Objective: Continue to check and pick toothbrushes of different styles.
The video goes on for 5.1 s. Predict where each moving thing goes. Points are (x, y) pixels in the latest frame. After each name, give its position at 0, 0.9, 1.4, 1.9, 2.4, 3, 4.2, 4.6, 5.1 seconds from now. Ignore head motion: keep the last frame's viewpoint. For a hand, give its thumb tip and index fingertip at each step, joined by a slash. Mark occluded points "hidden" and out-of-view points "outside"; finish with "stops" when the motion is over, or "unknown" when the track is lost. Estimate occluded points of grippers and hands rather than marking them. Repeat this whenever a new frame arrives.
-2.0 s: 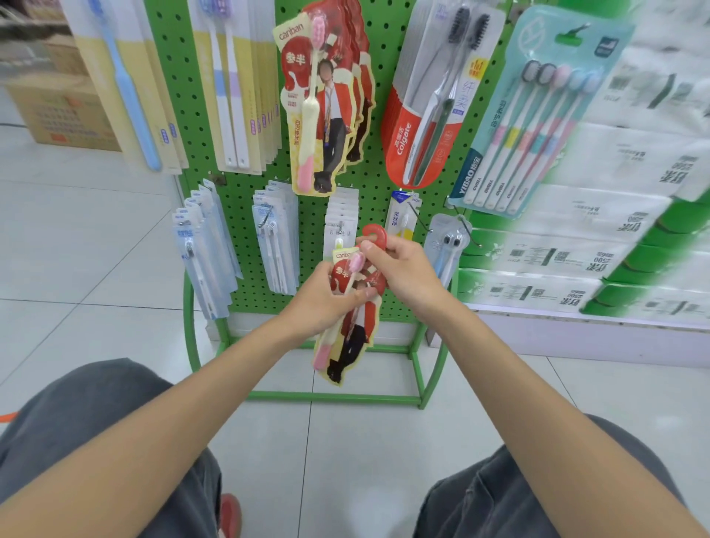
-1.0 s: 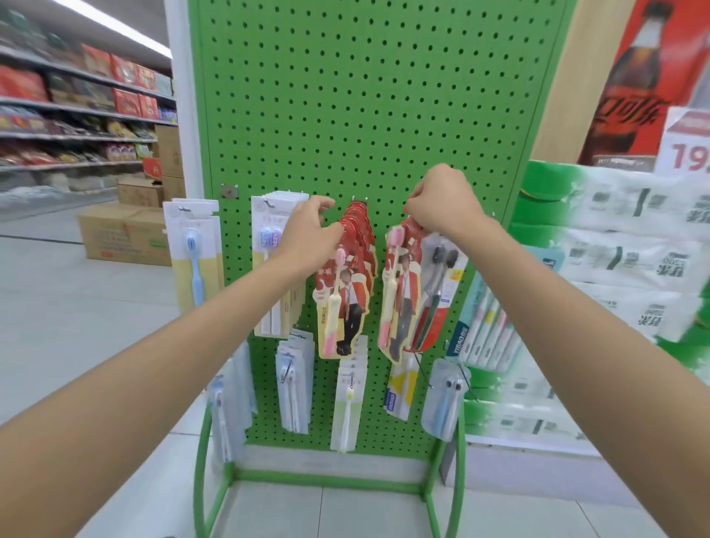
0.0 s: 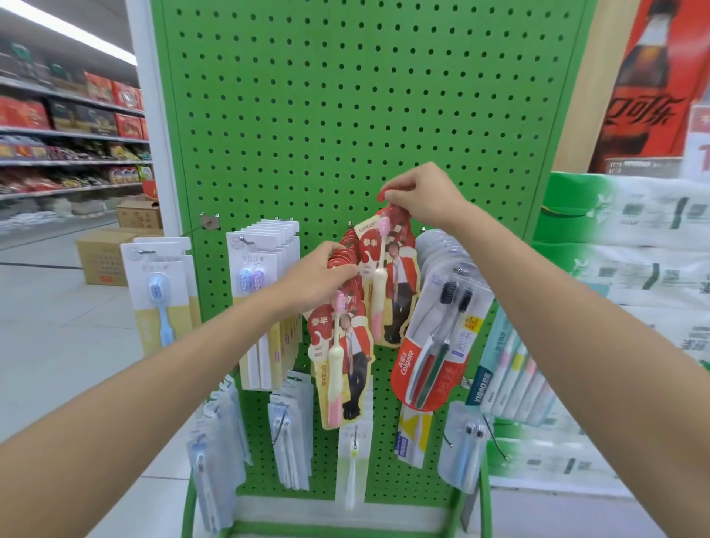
red and yellow Canban toothbrush pack: (388, 272) (385, 299) (369, 313) hidden hidden hidden hidden hidden hidden
red and yellow Canban toothbrush pack: hidden hidden hidden hidden hidden (387, 299) (383, 476) outside outside
left hand: (360, 263)/(351, 255) (360, 266)/(349, 254) (361, 266)/(347, 256) (359, 266)/(341, 244) (365, 267)/(347, 236) (367, 268)/(347, 235) (360, 413)/(357, 410) (356, 485)/(358, 485) (353, 492)/(359, 490)
right hand: (387, 192)/(381, 195) (376, 234)/(373, 234) (355, 246)/(354, 247) (368, 241)/(359, 242) (353, 242)/(356, 246) (392, 229)/(389, 223) (403, 385)/(389, 381) (390, 462)/(379, 462) (390, 500)/(381, 525)

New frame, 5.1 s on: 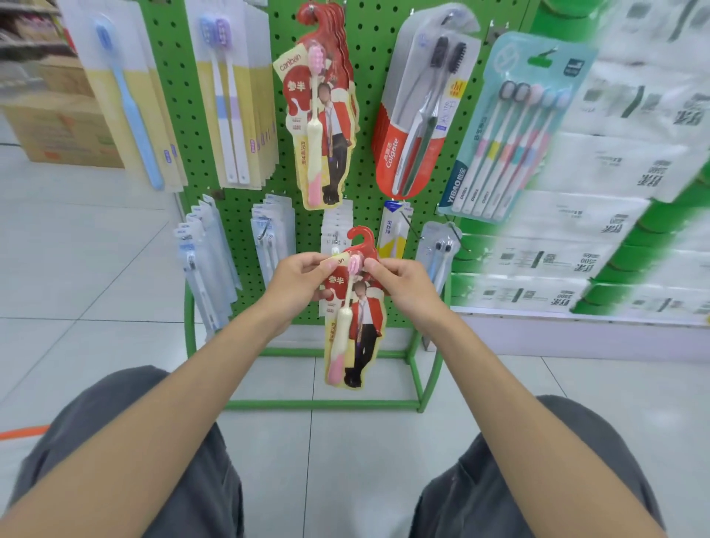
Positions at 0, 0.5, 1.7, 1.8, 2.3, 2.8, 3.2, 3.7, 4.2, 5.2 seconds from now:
red and yellow Canban toothbrush pack: (355, 311) (359, 278) (322, 237) (326, 235) (326, 249) (350, 294) (342, 307) (353, 308) (379, 255) (386, 29)
left hand: (334, 261)/(340, 264) (341, 269)/(342, 263) (362, 256)/(349, 237) (342, 250)/(342, 242) (314, 228)/(339, 241) (332, 249)/(364, 282) (353, 271)/(359, 294) (375, 294)/(372, 294) (373, 246)/(356, 214) outside
right hand: (367, 261)/(359, 282) (374, 272)/(366, 275) (326, 326)/(337, 259) (318, 319)/(343, 260) (330, 325)/(338, 289) (379, 258)/(371, 260) (393, 247)/(377, 259) (403, 241)/(387, 248) (386, 173)/(377, 184) outside

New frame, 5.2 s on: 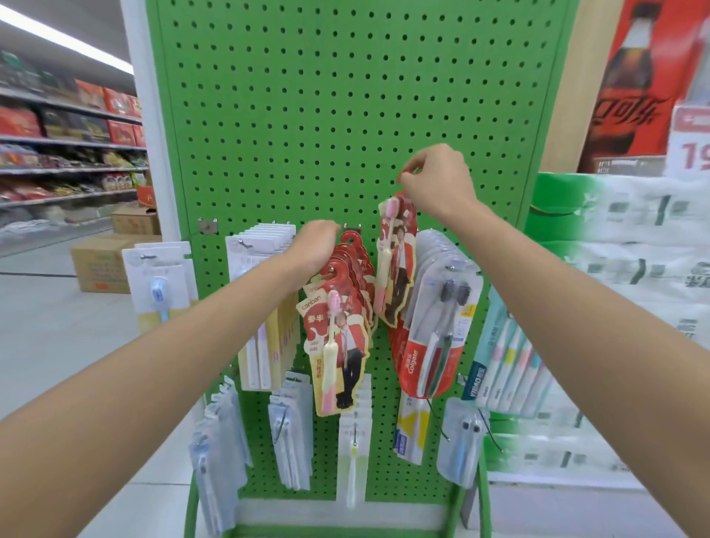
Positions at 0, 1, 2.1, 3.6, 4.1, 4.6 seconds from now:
red and yellow Canban toothbrush pack: (396, 255) (381, 279) (367, 288) hidden hidden hidden
red and yellow Canban toothbrush pack: hidden hidden hidden (381, 304) (383, 377) (355, 532)
left hand: (333, 226)/(346, 241) (334, 249)/(347, 266) (331, 232)/(345, 247) (354, 240)/(351, 243) (365, 282)/(373, 260) (345, 473)/(349, 473)
right hand: (411, 178)/(403, 182) (384, 213)/(382, 214) (353, 238)/(354, 237) (385, 235)/(382, 244) (395, 275)/(382, 274) (363, 443)/(355, 439)

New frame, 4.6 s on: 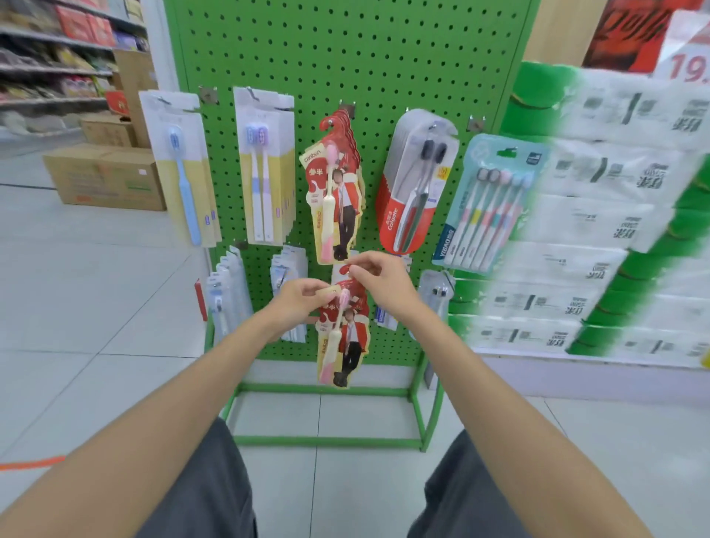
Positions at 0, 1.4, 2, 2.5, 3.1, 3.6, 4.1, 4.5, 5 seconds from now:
red and yellow Canban toothbrush pack: (344, 329) (357, 337) (354, 329) (345, 307) (334, 317) (345, 346) (348, 369) (359, 350) (356, 353)
left hand: (337, 293)/(340, 296) (343, 334)/(339, 328) (336, 324)/(335, 319) (347, 314)/(339, 306) (321, 325)/(329, 313) (327, 340)/(343, 335) (332, 359)/(347, 360) (369, 373)/(376, 333) (363, 345)/(356, 346)
right hand: (352, 270)/(346, 267) (358, 312)/(359, 329) (356, 356)/(352, 351) (349, 365)/(339, 346) (332, 374)/(333, 357) (345, 359)/(347, 336) (376, 315)/(370, 343) (383, 311)/(369, 320) (381, 300)/(371, 293)

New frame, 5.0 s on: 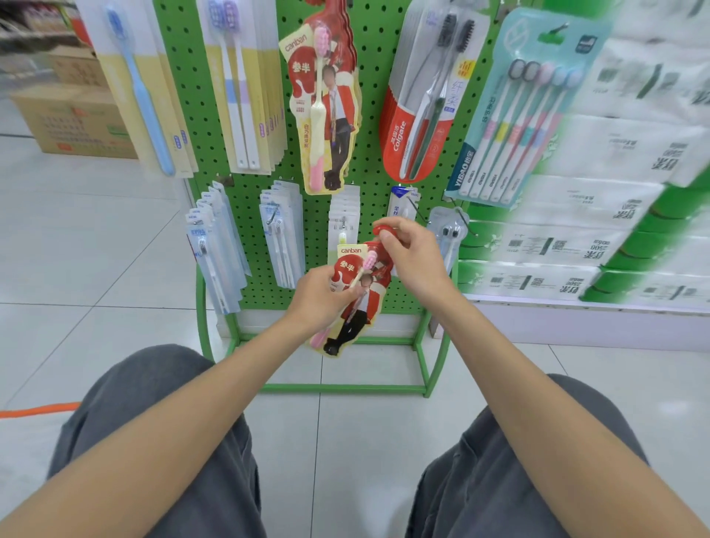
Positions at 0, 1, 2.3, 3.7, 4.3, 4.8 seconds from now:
red and yellow Canban toothbrush pack: (357, 294) (399, 30) (349, 79) hidden hidden hidden
red and white Colgate twin toothbrush pack: (433, 92) (433, 92) (433, 92) (439, 79) (414, 132) (372, 293)
left hand: (365, 286)/(357, 287) outside (355, 3)/outside (420, 20)/(419, 20) (390, 75)/(390, 72) (360, 241)/(363, 240)
right hand: (385, 233)/(373, 226) outside (348, 3)/outside outside (459, 68)/(445, 59) (377, 235)/(382, 237)

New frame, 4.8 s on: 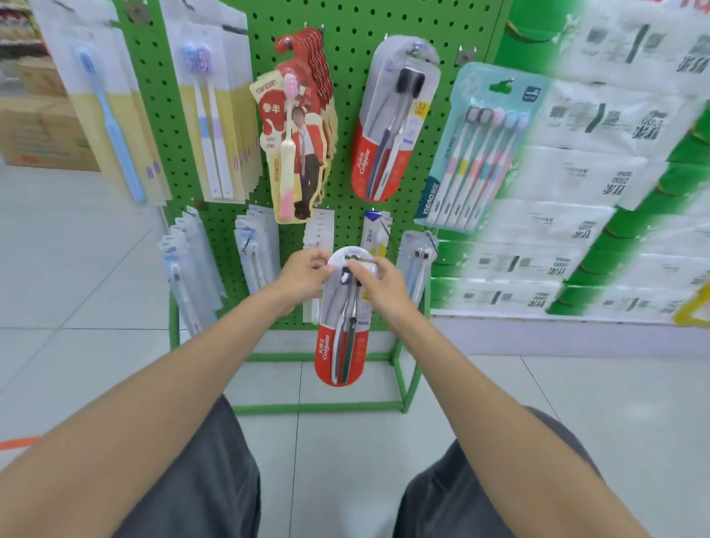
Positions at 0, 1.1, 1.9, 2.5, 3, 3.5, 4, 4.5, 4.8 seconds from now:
red and white Colgate twin toothbrush pack: (345, 317) (364, 302) (363, 282) (345, 291) (351, 295) (358, 311) (360, 326) (358, 299) (377, 290)
left hand: (333, 267)/(336, 266) (352, 302)/(356, 295) (349, 284)/(353, 282) (353, 308)/(362, 291) (341, 272)/(360, 275) (341, 272)/(371, 289) (353, 282)/(373, 300) (372, 291)/(364, 263) (369, 262)/(359, 246)
right hand: (349, 262)/(354, 263) (363, 304)/(359, 303) (351, 327)/(347, 321) (342, 320)/(343, 311) (339, 357)/(338, 328) (351, 323)/(354, 303) (393, 259)/(379, 269) (369, 265)/(378, 255) (402, 254)/(382, 264)

